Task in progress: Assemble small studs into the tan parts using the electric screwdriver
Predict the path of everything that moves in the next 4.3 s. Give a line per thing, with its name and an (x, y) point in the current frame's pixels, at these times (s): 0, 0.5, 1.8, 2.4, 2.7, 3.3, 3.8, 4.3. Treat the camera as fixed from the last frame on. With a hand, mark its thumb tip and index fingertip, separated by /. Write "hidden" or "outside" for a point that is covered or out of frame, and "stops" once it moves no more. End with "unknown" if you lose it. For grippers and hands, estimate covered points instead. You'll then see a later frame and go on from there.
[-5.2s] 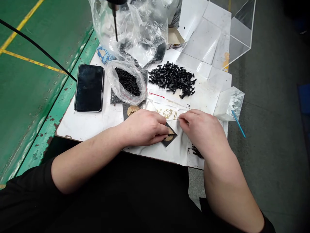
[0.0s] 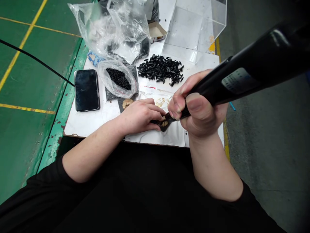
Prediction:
small black plastic part: hidden hidden (167, 119) outside outside outside hidden hidden
left hand: (162, 129)/(163, 122) (162, 129)/(163, 122) (125, 85)/(124, 84) (120, 78)/(121, 85) (134, 80)/(130, 92) (152, 99)/(155, 101) (159, 109)/(159, 109) (160, 121)/(159, 122)
right hand: (185, 98)/(183, 93) (183, 100)/(165, 100) (172, 115)/(171, 119) (211, 54)/(205, 55) (200, 111)/(196, 112) (198, 101)/(194, 105) (165, 123)/(158, 123) (168, 121)/(160, 122)

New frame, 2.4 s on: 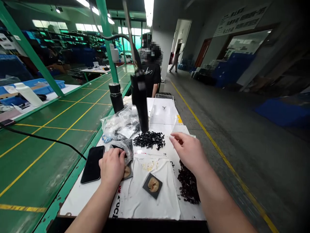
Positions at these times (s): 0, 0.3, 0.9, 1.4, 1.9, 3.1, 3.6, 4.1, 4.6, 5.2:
thin blue brush: (203, 158) (203, 158) (203, 158) (203, 158) (203, 158) (203, 158) (203, 158) (203, 158) (208, 154) (189, 176)
left hand: (122, 151)/(122, 155) (130, 155)/(127, 162) (143, 166)/(144, 168) (149, 174)/(149, 174) (151, 186)/(150, 187) (155, 193)/(157, 190) (155, 190)/(154, 190) (155, 188)/(157, 188) (151, 177)/(152, 175) (153, 188)/(150, 189)
right hand: (171, 137)/(170, 136) (184, 171)/(182, 172) (179, 162)/(178, 165) (157, 187)/(151, 188) (158, 184)/(151, 187) (160, 182)/(156, 183) (192, 181)/(190, 179) unknown

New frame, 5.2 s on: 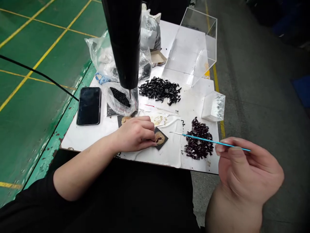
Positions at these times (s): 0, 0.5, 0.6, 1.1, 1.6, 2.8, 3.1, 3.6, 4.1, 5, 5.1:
thin blue brush: (211, 142) (191, 142) (190, 141) (188, 143) (228, 136) (237, 126) (239, 123) (228, 117) (226, 119) (222, 123) (222, 123)
left hand: (159, 144)/(154, 143) (158, 148)/(154, 147) (158, 148)/(154, 147) (158, 148)/(155, 147) (158, 148)/(156, 148) (159, 148)/(157, 147) (159, 148)/(156, 147) (160, 147)/(156, 147) (159, 140)/(159, 140) (151, 118)/(153, 116) (153, 119)/(151, 118)
right hand: (229, 147)/(237, 142) (203, 143)/(207, 139) (203, 143)/(206, 139) (201, 143)/(203, 143) (239, 140)/(248, 140) (246, 130)/(246, 137) (246, 131)/(249, 131) (237, 124)/(238, 121) unknown

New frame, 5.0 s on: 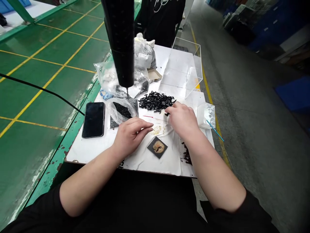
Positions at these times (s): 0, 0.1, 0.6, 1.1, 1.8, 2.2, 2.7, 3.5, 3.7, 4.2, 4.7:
small black plastic part: hidden (167, 114) (177, 110) (173, 139) (161, 146) stops
left hand: (152, 128)/(153, 127) (153, 129)/(152, 129) (154, 131)/(153, 131) (158, 138)/(158, 137) (152, 145)/(157, 146) (153, 146)/(158, 147) (155, 149)/(157, 149) stops
right hand: (172, 114)/(166, 114) (170, 114)/(166, 114) (176, 113)/(175, 109) (177, 137)/(178, 135) (164, 146)/(164, 148) (164, 145)/(164, 147) (165, 146)/(163, 148) (167, 134)/(166, 137) (167, 134)/(166, 137) (165, 146)/(162, 146) (164, 149)/(160, 148)

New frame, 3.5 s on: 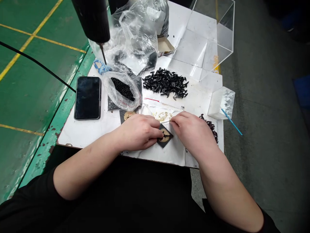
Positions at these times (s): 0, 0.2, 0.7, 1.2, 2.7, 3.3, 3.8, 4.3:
black electric screwdriver: (93, 21) (93, 21) (93, 21) (93, 21) hidden hidden (242, 30) (282, 96)
left hand: (158, 137)/(161, 138) (158, 137)/(160, 138) (158, 137)/(160, 139) (158, 137)/(160, 139) (160, 120)/(165, 120) (160, 120)/(161, 123) (169, 138)/(162, 132) (169, 141)/(167, 140)
right hand: (173, 122)/(171, 124) (174, 122)/(172, 125) (172, 135)/(167, 135) (170, 138)/(165, 138) unknown

